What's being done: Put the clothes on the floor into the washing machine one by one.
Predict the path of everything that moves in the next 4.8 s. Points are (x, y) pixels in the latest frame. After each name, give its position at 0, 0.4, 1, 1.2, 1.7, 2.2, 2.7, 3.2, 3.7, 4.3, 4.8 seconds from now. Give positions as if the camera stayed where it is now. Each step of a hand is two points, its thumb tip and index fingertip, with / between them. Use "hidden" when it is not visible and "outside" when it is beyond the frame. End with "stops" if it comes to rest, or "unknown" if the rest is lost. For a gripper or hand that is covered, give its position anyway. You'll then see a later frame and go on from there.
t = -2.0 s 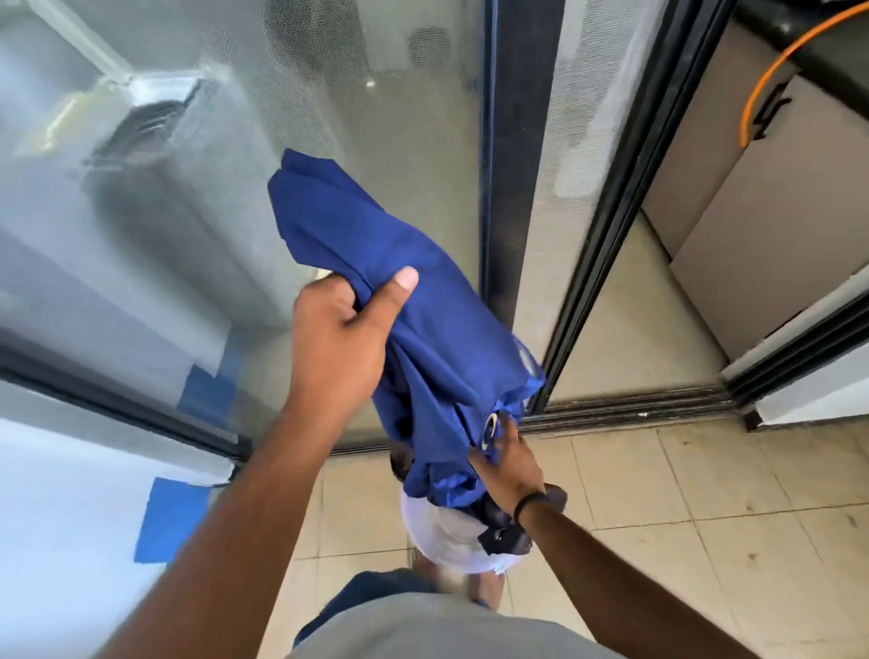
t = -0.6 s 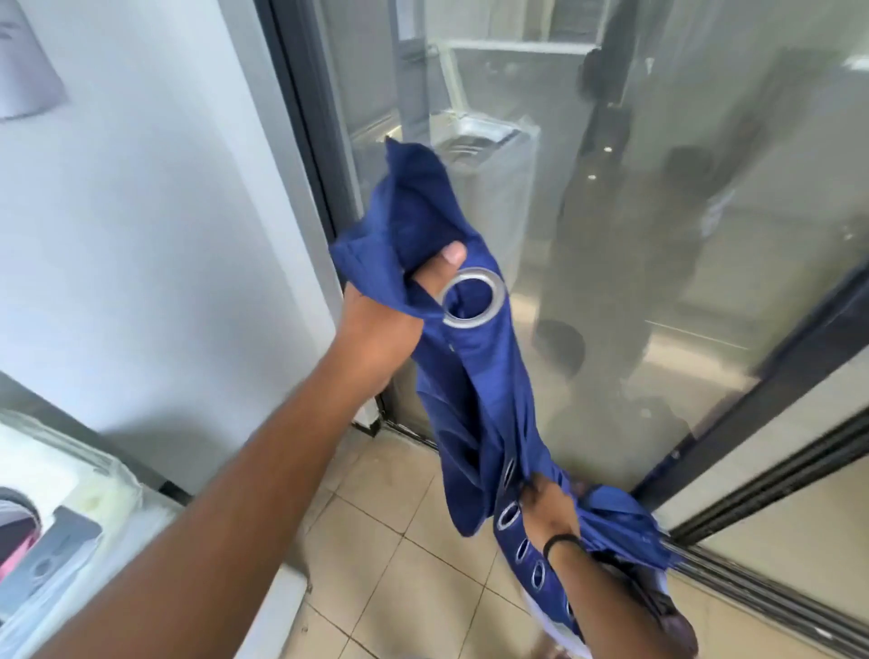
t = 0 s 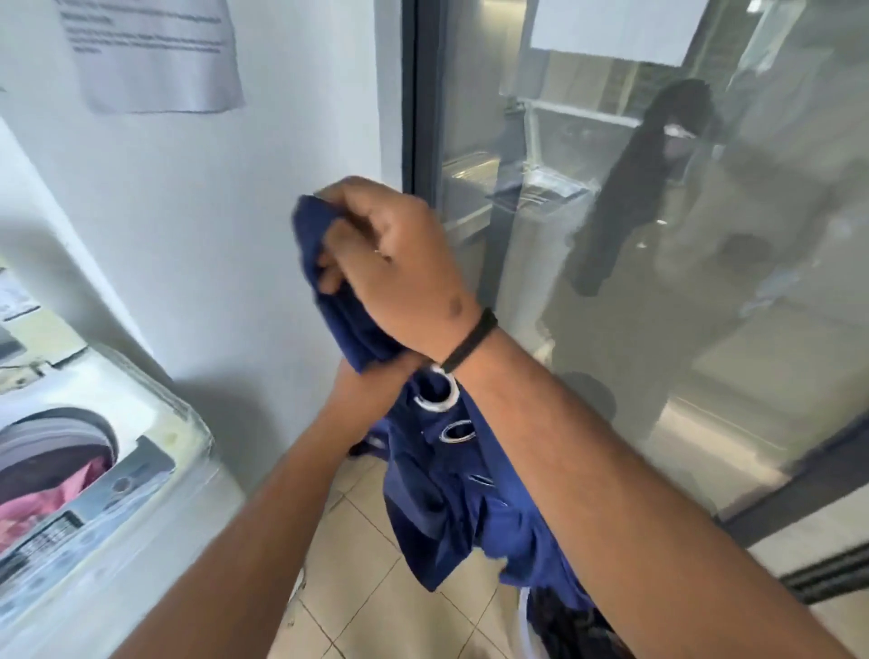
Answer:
blue curtain with metal eyelets: (441, 462) (317, 376) (237, 458) (233, 427) (72, 343) outside (60, 495) outside (10, 450) outside outside
left hand: (418, 353)/(410, 351) (296, 265)/(301, 275) (141, 317)/outside (163, 302)/(152, 313) outside outside (54, 530)/(33, 522) outside (32, 553)/(31, 527) outside outside
right hand: (339, 226)/(310, 215) (385, 457)/(386, 406) (261, 230)/(264, 244) (15, 167)/(3, 186) (178, 443)/(205, 363) outside outside/(9, 437) (97, 457)/(122, 448) outside outside outside

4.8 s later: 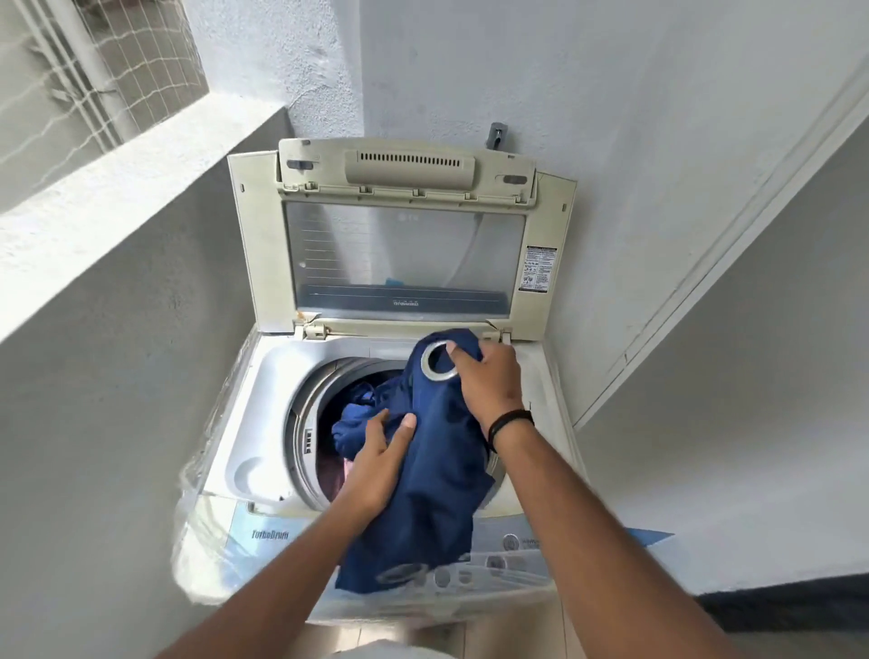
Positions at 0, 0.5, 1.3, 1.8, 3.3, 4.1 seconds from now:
blue curtain with metal eyelets: (428, 462) (399, 445) (398, 418) (406, 429) hidden hidden
left hand: (417, 415)/(392, 409) (343, 402)/(360, 391) (375, 443)/(374, 413) (377, 467)/(383, 436) outside outside
right hand: (450, 345)/(467, 372) (433, 449)/(455, 470) (420, 404)/(416, 421) (390, 531)/(393, 537) outside outside

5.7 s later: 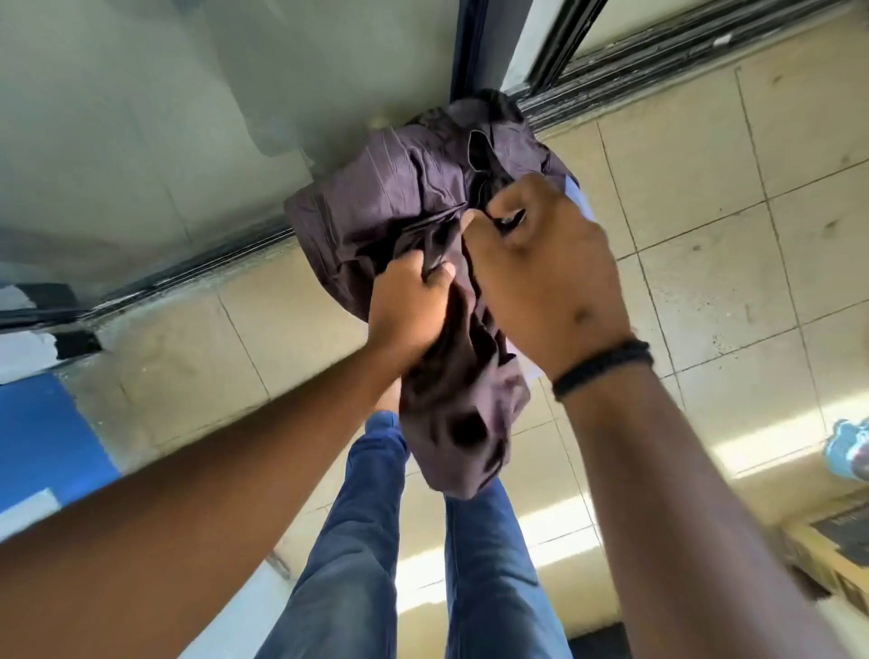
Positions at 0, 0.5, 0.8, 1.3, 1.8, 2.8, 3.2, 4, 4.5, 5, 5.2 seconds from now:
dark brown curtain: (441, 258) (442, 271) (434, 267) (419, 281) hidden hidden hidden hidden hidden hidden hidden
left hand: (446, 273)/(436, 289) (409, 351)/(422, 371) (377, 245)/(363, 271) (470, 344)/(466, 412) (156, 402)/(154, 378) unknown

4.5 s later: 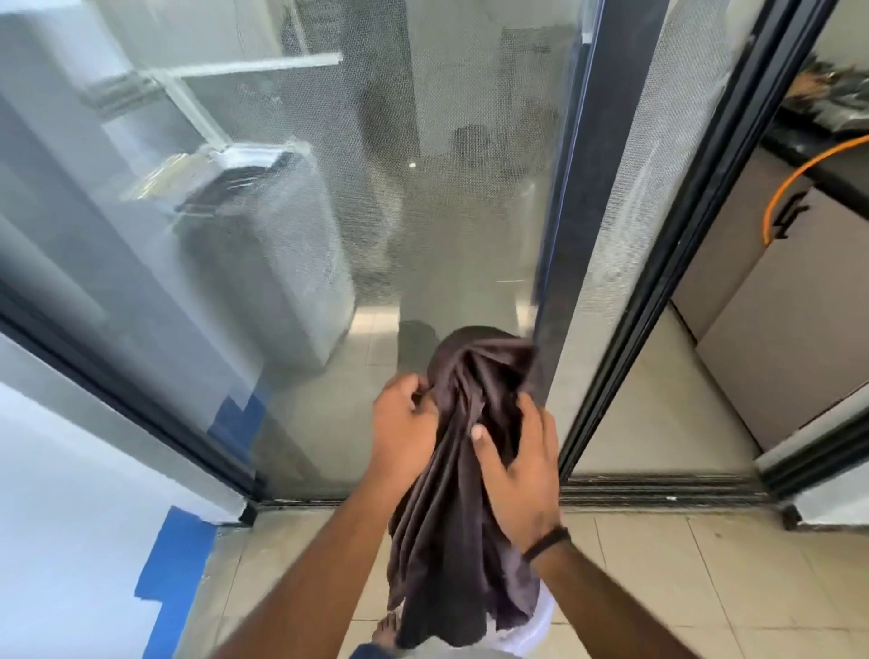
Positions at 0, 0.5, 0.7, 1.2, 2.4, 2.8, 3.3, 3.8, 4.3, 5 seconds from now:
dark brown curtain: (459, 489) (464, 472) (466, 496) (432, 388) outside outside outside hidden outside outside
left hand: (427, 400)/(433, 406) (425, 355)/(418, 377) (426, 443)/(439, 430) (397, 337)/(399, 346) outside outside unknown
right hand: (477, 429)/(518, 391) (494, 461)/(486, 470) (488, 408)/(473, 414) (427, 428)/(510, 367) outside outside outside unknown

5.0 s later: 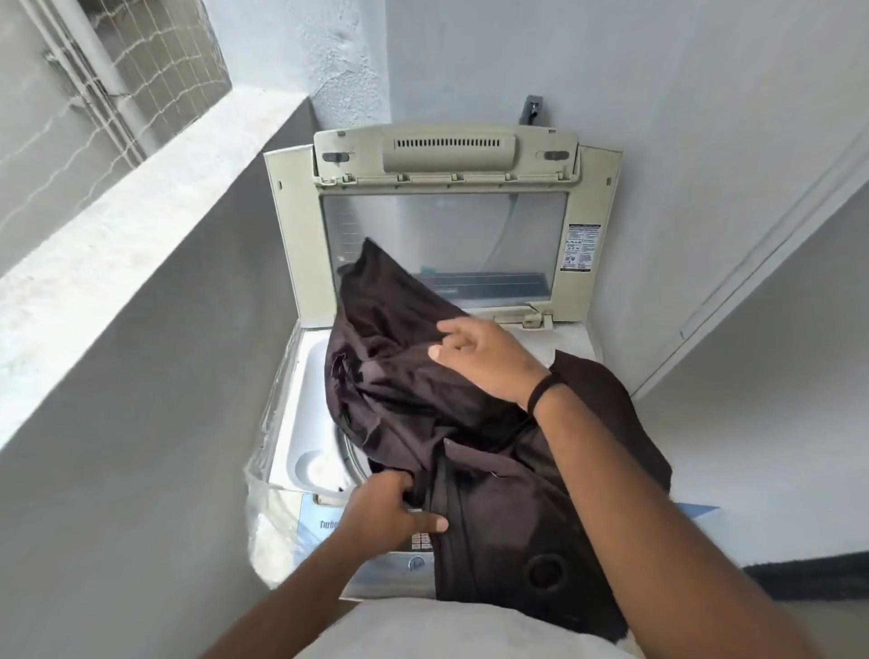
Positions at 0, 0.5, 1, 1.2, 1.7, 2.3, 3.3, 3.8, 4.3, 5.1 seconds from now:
dark brown curtain: (496, 448) (490, 441) (474, 457) (468, 435) (474, 439) (475, 451) (451, 425) (448, 401) (450, 425) (449, 434)
left hand: (447, 523)/(413, 506) (433, 313)/(429, 306) (448, 520)/(393, 515) (456, 517)/(407, 512) (440, 377)/(435, 397) (423, 506)/(415, 439) (444, 305)/(413, 250) (429, 516)/(416, 423) (409, 460)/(392, 433) (428, 475)/(428, 457)
right hand: (429, 351)/(437, 324) (467, 503)/(499, 459) (485, 400)/(488, 392) (447, 271)/(459, 270) (483, 410)/(507, 394) (475, 503)/(472, 491) (436, 491)/(451, 454) (507, 351)/(498, 333) (475, 498)/(482, 492) (518, 473)/(518, 429)

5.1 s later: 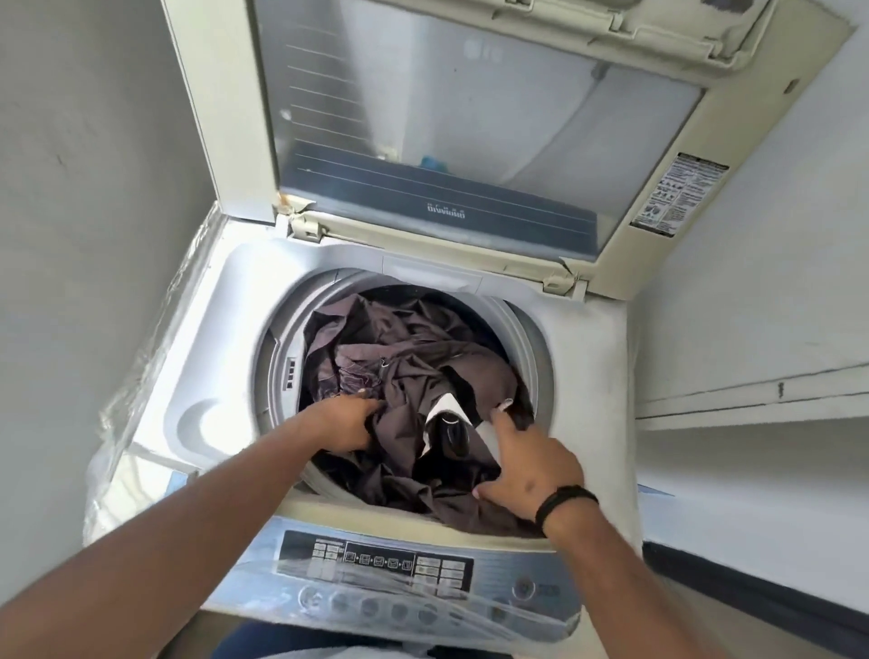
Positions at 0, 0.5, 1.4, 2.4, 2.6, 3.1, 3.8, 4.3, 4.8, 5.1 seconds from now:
dark brown curtain: (407, 401) (400, 390) (398, 388) (424, 387) (419, 388) (413, 393) (418, 398) (413, 391) (409, 408) (411, 405)
left hand: (370, 443)/(378, 412) (371, 369)/(355, 313) (364, 390)/(375, 355) (426, 389)/(440, 338) (409, 359)/(419, 309) (361, 373)/(403, 330) (383, 363)/(396, 333) (382, 355)/(396, 313) (371, 365)/(394, 325) (380, 358)/(385, 322)
right hand: (478, 483)/(494, 423) (371, 364)/(407, 316) (397, 477)/(383, 441) (386, 470)/(369, 460) (378, 464)/(380, 459) (372, 496)/(354, 446) (393, 324)/(403, 302) (354, 504)/(346, 485) (424, 422)/(440, 376) (397, 353)/(409, 348)

